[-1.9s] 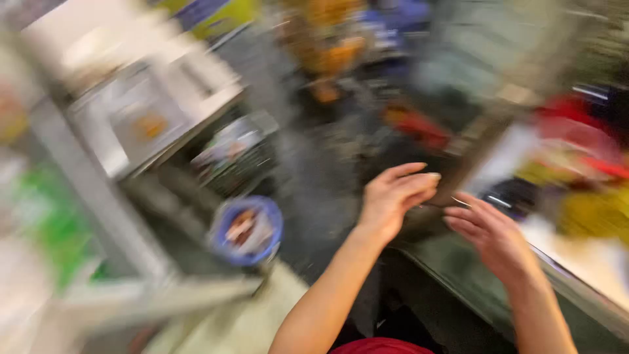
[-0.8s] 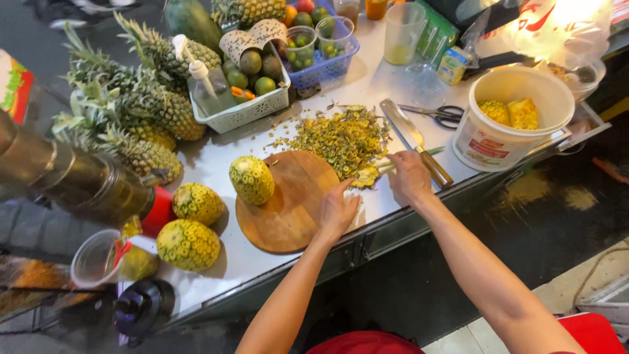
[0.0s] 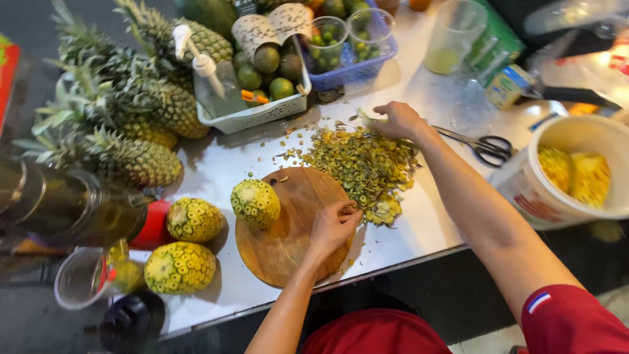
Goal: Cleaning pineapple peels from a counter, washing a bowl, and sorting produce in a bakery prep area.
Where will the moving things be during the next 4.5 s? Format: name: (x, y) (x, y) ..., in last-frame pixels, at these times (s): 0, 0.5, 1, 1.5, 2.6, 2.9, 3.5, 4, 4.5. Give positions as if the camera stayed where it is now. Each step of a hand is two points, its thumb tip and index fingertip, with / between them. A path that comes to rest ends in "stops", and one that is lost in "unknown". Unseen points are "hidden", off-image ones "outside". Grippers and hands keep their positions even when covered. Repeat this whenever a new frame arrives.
pineapple end piece with green leaf: (375, 124) (388, 138) (402, 118) (374, 170) outside outside outside outside outside
left hand: (361, 214)/(354, 204) (358, 204)/(348, 196) (363, 203)/(352, 196) (338, 181)/(351, 171) outside outside outside outside outside
right hand: (371, 127)/(375, 110) (380, 143)/(378, 132) (399, 110)/(395, 106) (374, 151)/(366, 150) outside outside outside outside outside

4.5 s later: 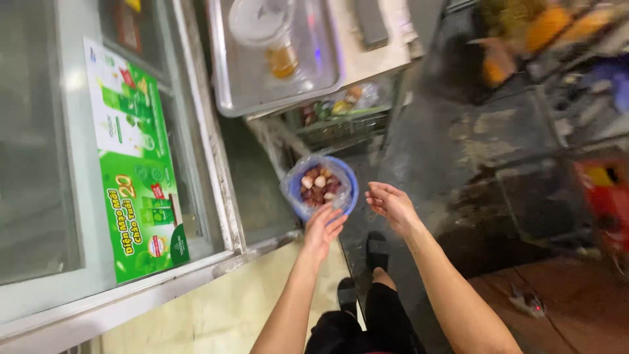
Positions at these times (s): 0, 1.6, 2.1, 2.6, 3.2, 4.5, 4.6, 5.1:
left hand: (326, 210)/(329, 203) outside unknown
right hand: (376, 187)/(370, 184) outside outside outside outside outside outside outside

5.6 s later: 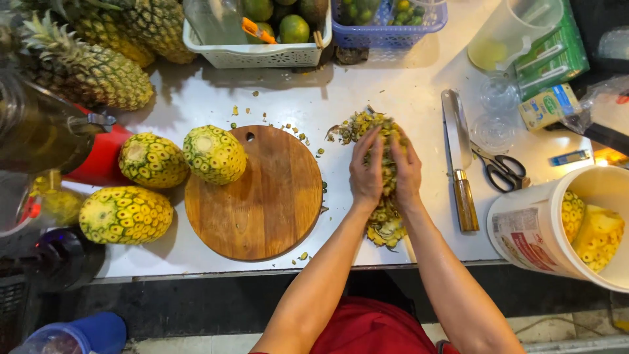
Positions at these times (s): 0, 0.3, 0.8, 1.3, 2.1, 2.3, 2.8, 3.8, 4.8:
large heap of pineapple peels: (384, 157) (409, 155) (402, 169) (264, 259) outside outside outside outside hidden
left hand: (380, 142)/(380, 127) (403, 135)/(399, 120) (388, 145)/(381, 129) (234, 246)/(228, 226) outside outside outside outside outside
right hand: (396, 143)/(392, 130) (417, 135)/(404, 124) (402, 138)/(383, 130) (269, 210)/(247, 201) outside outside outside outside (221, 302)/(244, 283)

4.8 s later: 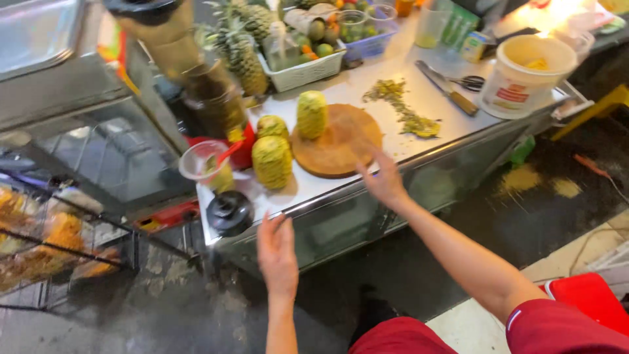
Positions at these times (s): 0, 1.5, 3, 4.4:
wooden-handled knife: (447, 88) (430, 64) (412, 64) (412, 64)
small heap of pineapple peels: (403, 108) (398, 67) (394, 73) (401, 81)
left hand: (288, 230)/(272, 214) (414, 97)/(396, 90) (414, 102)/(396, 91) (398, 97)/(383, 95)
right hand: (357, 167)/(366, 149) (439, 81)/(441, 69) (446, 73)/(448, 70) (349, 78)/(342, 79)

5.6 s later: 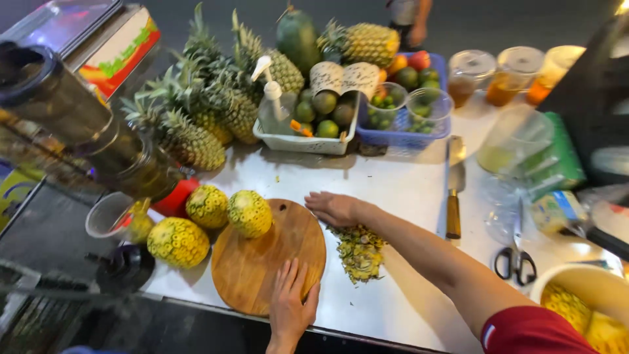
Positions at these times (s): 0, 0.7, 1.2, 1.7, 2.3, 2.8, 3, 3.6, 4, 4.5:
small heap of pineapple peels: (360, 250) (374, 242) (366, 263) (368, 257) (386, 251) (255, 257) (128, 328) outside outside outside
left hand: (317, 284)/(307, 263) (362, 248)/(337, 225) (359, 239)/(355, 222) (366, 255)/(354, 240) (376, 241)/(374, 234) (179, 309)/(180, 295) outside outside outside outside
right hand: (317, 215)/(307, 206) (362, 230)/(361, 215) (362, 243)/(356, 230) (373, 256)/(376, 238) (386, 241)/(372, 230) (169, 306)/(146, 304) outside outside outside outside

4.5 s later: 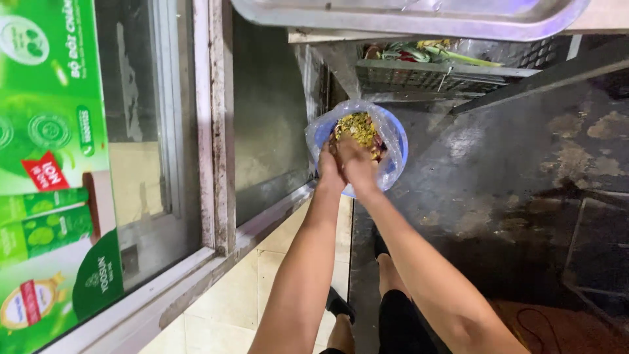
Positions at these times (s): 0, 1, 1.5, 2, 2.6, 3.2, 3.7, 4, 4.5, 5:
left hand: (322, 142)/(335, 140) outside outside outside outside outside outside outside outside outside
right hand: (344, 149)/(341, 139) outside outside outside outside outside outside outside outside outside

